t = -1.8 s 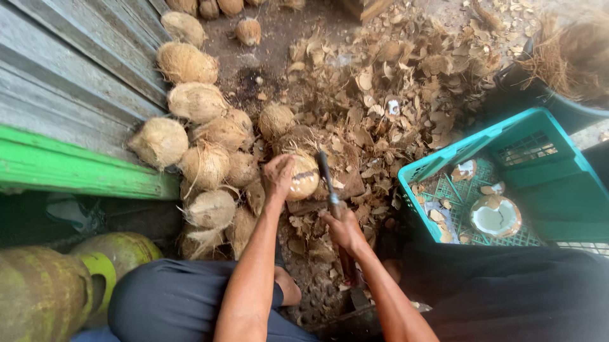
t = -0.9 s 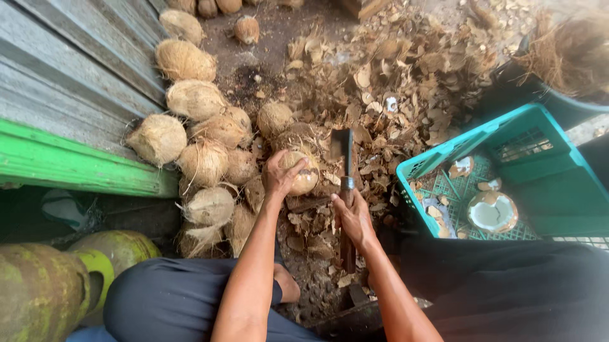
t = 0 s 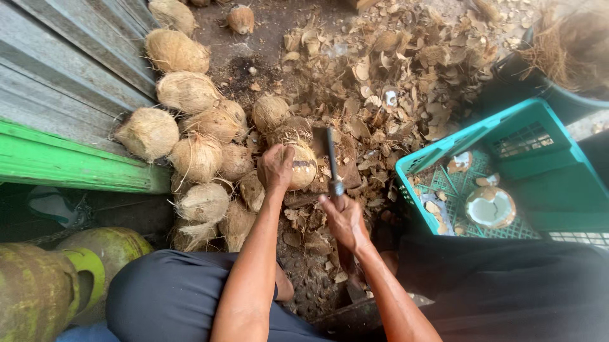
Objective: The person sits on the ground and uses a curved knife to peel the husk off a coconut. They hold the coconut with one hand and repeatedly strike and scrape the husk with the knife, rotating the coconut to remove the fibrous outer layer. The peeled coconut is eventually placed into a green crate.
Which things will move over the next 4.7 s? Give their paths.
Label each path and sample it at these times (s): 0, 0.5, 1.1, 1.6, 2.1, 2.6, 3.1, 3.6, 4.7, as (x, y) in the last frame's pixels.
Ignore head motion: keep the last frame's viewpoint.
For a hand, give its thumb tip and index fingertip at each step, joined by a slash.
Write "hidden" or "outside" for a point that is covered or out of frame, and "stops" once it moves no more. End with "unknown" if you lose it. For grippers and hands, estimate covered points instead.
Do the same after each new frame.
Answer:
cleaver knife with wooden handle: (337, 190) (351, 179) (334, 194) (330, 197) (349, 177) (354, 178) (353, 189) (334, 194) (332, 195)
left hand: (290, 148)/(285, 147) (289, 152)/(282, 150) (288, 152)/(286, 161) (288, 150)/(280, 151) (276, 154)/(270, 150) (292, 151)/(284, 153) (293, 150)/(286, 154) (292, 153)/(285, 156) (291, 153)/(280, 152)
right hand: (324, 199)/(337, 215) (332, 190)/(342, 211) (323, 205)/(325, 211) (323, 208)/(323, 215) (333, 185)/(341, 198) (337, 192)/(346, 211) (333, 190)/(338, 210) (324, 205)/(328, 213) (323, 209)/(328, 216)

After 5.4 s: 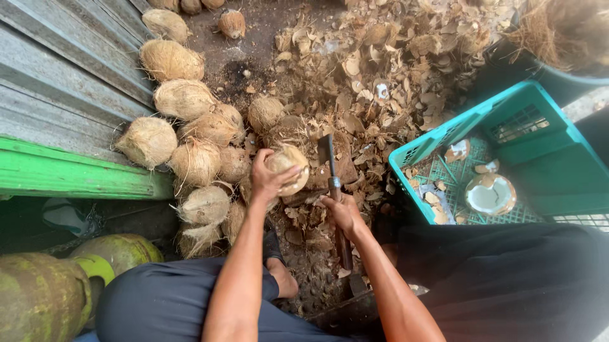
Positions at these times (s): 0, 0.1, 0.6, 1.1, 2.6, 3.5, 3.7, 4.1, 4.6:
cleaver knife with wooden handle: (335, 186) (347, 178) (329, 193) (331, 185) (330, 188) (332, 196) (346, 183) (327, 193) (337, 182)
left hand: (298, 169)/(276, 153) (296, 168)/(282, 150) (284, 139)/(283, 154) (281, 143)/(281, 152) (262, 155)/(266, 157) (289, 152)/(281, 158) (287, 154)/(285, 162) (279, 155)/(273, 156) (281, 151)/(274, 157)
right hand: (324, 199)/(325, 202) (331, 188)/(335, 197) (316, 201)/(325, 212) (317, 192)/(327, 209) (317, 197)/(323, 208) (322, 200)/(334, 217) (330, 195)/(333, 208) (318, 207)/(327, 217) (321, 195)/(327, 204)

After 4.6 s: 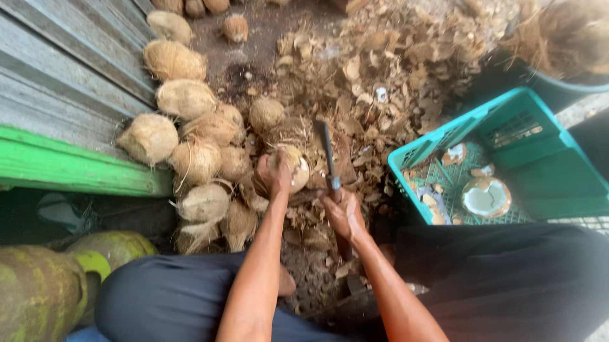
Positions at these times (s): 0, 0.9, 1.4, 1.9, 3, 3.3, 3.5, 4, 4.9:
partly shelled coconut: (286, 170) (278, 179) (284, 176) (283, 176) (286, 178) (286, 179) (285, 178) (286, 175) (277, 174)
cleaver knife with wooden handle: (335, 185) (323, 197) (324, 200) (328, 193) (332, 190) (326, 202) (325, 195) (330, 194) (325, 197)
left hand: (280, 154)/(273, 160) (266, 162)/(270, 166) (274, 159)/(274, 162) (274, 162)/(269, 167) (287, 167)/(272, 158) (286, 170)/(274, 161) (284, 168)/(269, 159) (292, 166)/(277, 159) (275, 161)/(257, 153)
right hand: (319, 198)/(325, 207) (316, 213)/(323, 225) (314, 206)/(317, 218) (320, 204)/(324, 214) (320, 201)/(322, 213) (316, 213)/(324, 226) (321, 214)/(328, 223) (316, 207)/(330, 222) (315, 209)/(319, 217)

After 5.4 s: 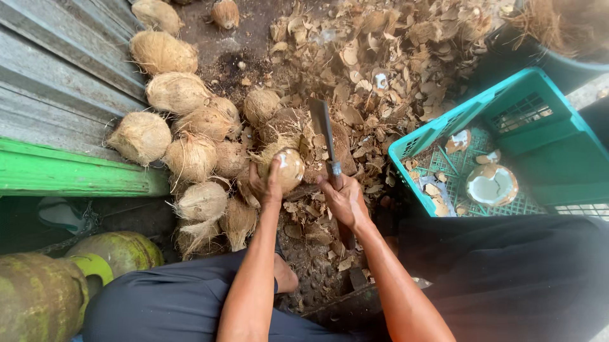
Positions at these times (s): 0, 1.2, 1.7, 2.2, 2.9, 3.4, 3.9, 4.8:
partly shelled coconut: (281, 168) (284, 167) (288, 165) stops
cleaver knife with wooden handle: (336, 172) (333, 181) (333, 187) (330, 185) (350, 174) (328, 185) (348, 164) (331, 185)
left hand: (277, 159)/(252, 160) (282, 153)/(265, 159) (280, 142)/(269, 147) (284, 140)/(279, 143) (284, 138)/(283, 147) (287, 140)/(282, 152) (292, 140)/(285, 147) (291, 150)/(281, 141)
right hand: (318, 179)/(332, 194) (321, 195)/(328, 202) (317, 195)/(326, 195) (318, 193)/(333, 206) (329, 177)/(334, 197) (317, 193)/(320, 200) (331, 177)/(339, 195) (322, 198)/(330, 202)

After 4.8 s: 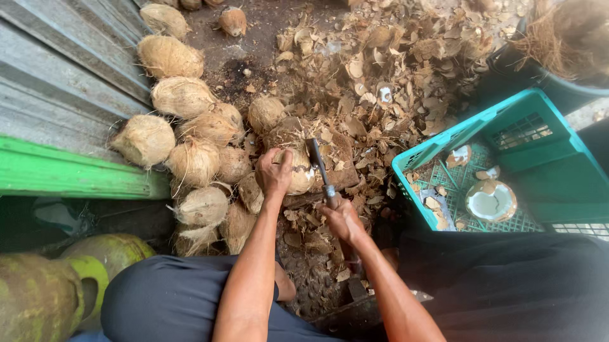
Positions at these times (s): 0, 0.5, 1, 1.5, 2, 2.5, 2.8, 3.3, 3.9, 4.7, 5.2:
partly shelled coconut: (291, 171) (279, 179) (288, 176) (292, 177) (288, 175) (290, 178) (282, 180) (285, 182) (291, 173) stops
cleaver knife with wooden handle: (331, 194) (322, 199) (335, 194) (333, 197) (333, 194) (331, 202) (341, 184) (330, 195) (345, 185) (334, 192) (336, 193)
left hand: (292, 157)/(283, 148) (269, 157)/(266, 162) (276, 157)/(275, 158) (284, 158)/(279, 158) (278, 155)/(272, 158) (274, 160)/(273, 155) (267, 157)/(261, 154) (270, 164)/(273, 168) (278, 151)/(278, 167) (275, 143)/(279, 157) (281, 150)/(281, 165)
right hand: (322, 207)/(330, 211) (308, 217)/(322, 223) (322, 202)/(331, 217) (320, 207)/(327, 218) (324, 207)/(333, 224) (319, 209)/(327, 220) (325, 193)/(336, 208) (320, 206)/(327, 202) (332, 196)/(343, 212) (321, 202)/(325, 200) (321, 202)/(336, 216)

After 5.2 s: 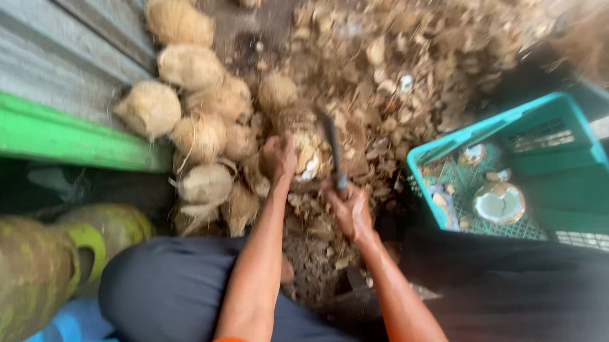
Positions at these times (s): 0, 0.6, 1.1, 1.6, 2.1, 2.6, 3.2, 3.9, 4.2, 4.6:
partly shelled coconut: (296, 158) (296, 159) (296, 160) (294, 160) (287, 163) (287, 163) (284, 162) (285, 164) (292, 161) (292, 162)
cleaver knife with wooden handle: (342, 182) (349, 176) (350, 176) (350, 175) (346, 173) (327, 184) (327, 183) (329, 188) (324, 193) (356, 172)
left hand: (288, 134)/(287, 149) (290, 137)/(288, 151) (290, 136)/(286, 151) (285, 139)/(279, 145) (288, 149)/(275, 143) (289, 149)/(275, 142) (289, 150)/(270, 146) (278, 146)/(268, 149) (283, 145)/(265, 144) (284, 148)/(273, 144)
right hand: (325, 190)/(339, 206) (332, 180)/(337, 197) (332, 180)/(342, 201) (332, 181)/(339, 202) (330, 182)/(334, 195) (318, 201)/(323, 209) (315, 198)/(325, 210) (319, 203)/(327, 207) (312, 203)/(321, 218) (337, 183)/(344, 200)

